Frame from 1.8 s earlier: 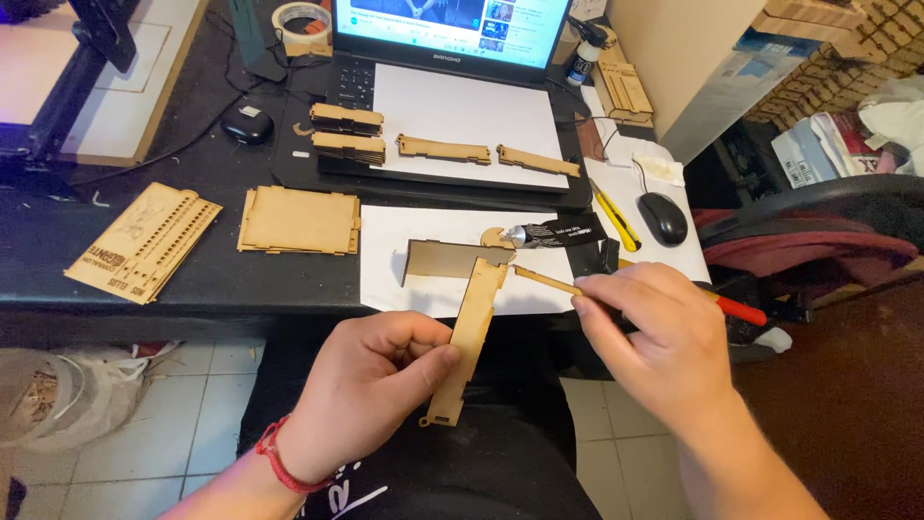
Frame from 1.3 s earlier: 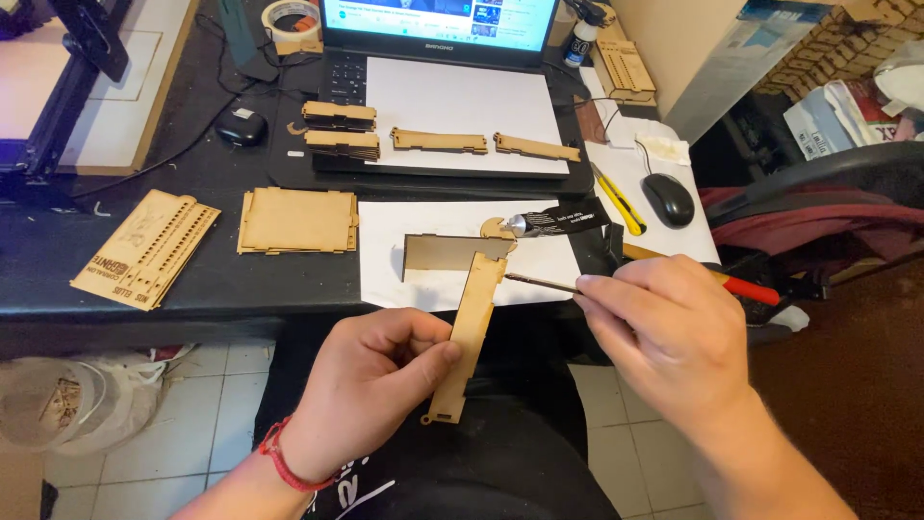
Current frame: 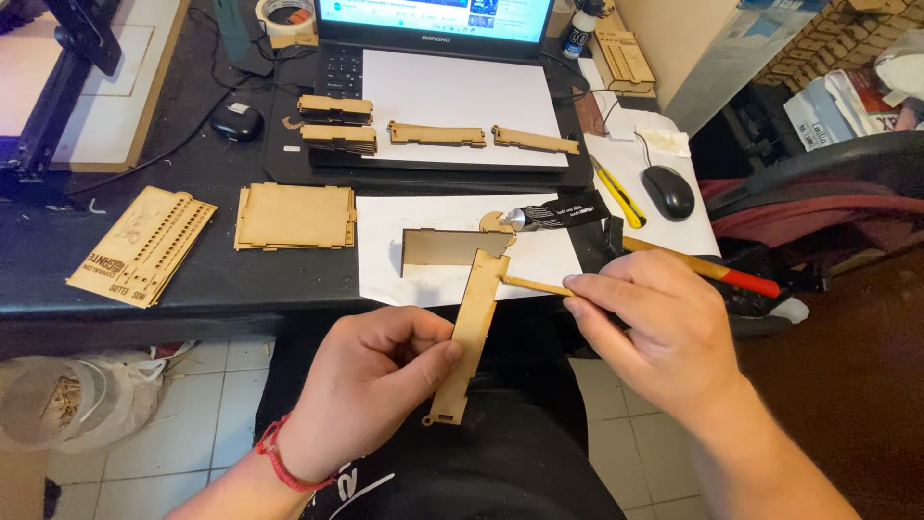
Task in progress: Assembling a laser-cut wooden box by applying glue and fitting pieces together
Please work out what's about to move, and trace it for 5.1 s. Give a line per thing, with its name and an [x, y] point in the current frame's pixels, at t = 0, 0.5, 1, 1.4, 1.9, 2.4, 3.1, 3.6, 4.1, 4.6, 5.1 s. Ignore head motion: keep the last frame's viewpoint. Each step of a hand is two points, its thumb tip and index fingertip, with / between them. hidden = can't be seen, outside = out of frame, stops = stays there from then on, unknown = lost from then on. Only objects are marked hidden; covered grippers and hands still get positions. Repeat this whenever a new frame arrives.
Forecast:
long notched wooden panel with eyelet: [469, 337] [465, 329] [471, 331] [472, 346] [472, 355] [470, 359] [472, 350] [478, 340] [473, 297] [474, 279] [478, 284]
thin wooden glue applicator stick: [546, 287] [556, 278] [536, 291] [533, 306] [539, 306] [542, 311] [566, 303] [548, 321] [524, 348] [518, 355] [538, 331]
left hand: [455, 347]/[455, 361] [451, 338]/[448, 354] [458, 335]/[459, 351] [456, 342]/[461, 360] [458, 351]/[470, 363] [457, 354]/[470, 366] [461, 354]/[454, 369] [464, 352]/[458, 367] [460, 310]/[458, 328] [462, 295]/[461, 307] [465, 298]/[463, 312]
right hand: [573, 293]/[572, 280] [588, 293]/[585, 278] [563, 302]/[554, 290] [557, 319]/[548, 304] [556, 324]/[550, 305] [568, 332]/[550, 322] [595, 321]/[588, 303] [588, 330]/[580, 324] [557, 357]/[548, 348] [547, 364]/[541, 347] [572, 340]/[561, 326]

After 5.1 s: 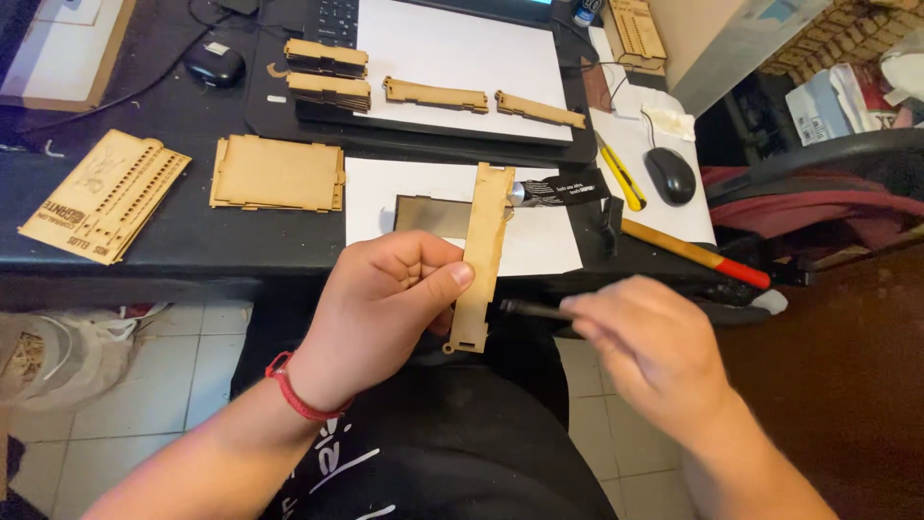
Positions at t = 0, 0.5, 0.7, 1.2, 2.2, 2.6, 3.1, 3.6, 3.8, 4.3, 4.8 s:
long notched wooden panel with eyelet: [481, 259] [486, 270] [489, 269] [487, 271] [358, 224] [329, 207] [317, 213] [324, 214] [324, 215] [336, 230] [387, 248]
thin wooden glue applicator stick: [541, 311] [540, 306] [540, 300] [537, 313] [539, 222] [520, 218] [507, 218] [510, 226] [517, 225] [554, 215] [563, 238]
left hand: [466, 273]/[463, 287] [473, 278]/[471, 295] [475, 277]/[473, 294] [477, 283]/[474, 297] [349, 248]/[349, 242] [325, 232]/[321, 229] [312, 233]/[307, 230] [320, 236]/[316, 235] [318, 236]/[317, 236] [328, 251]/[327, 245] [377, 263]/[374, 265]
right hand: [577, 322]/[566, 307] [567, 317]/[555, 309] [565, 316]/[551, 313] [561, 323]/[545, 318] [556, 244]/[552, 254] [534, 238]/[533, 252] [528, 246]/[522, 246] [533, 256]/[532, 257] [546, 242]/[536, 253] [572, 231]/[554, 238] [584, 261]/[561, 251]

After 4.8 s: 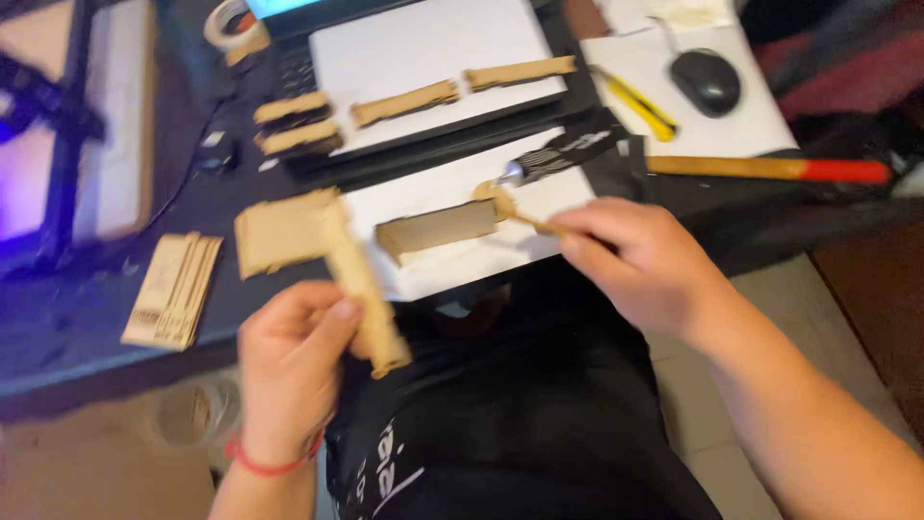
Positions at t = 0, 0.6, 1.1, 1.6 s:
long notched wooden panel with eyelet: [361, 286] [395, 259] stops
thin wooden glue applicator stick: [537, 222] [466, 317] [484, 326] [481, 326]
left hand: [353, 304]/[355, 305] [387, 277]/[391, 295] [389, 273]/[393, 290] [388, 274]/[397, 283]
right hand: [564, 242]/[543, 235] [503, 318]/[479, 307] [524, 311]/[492, 311] [523, 314]/[492, 310]

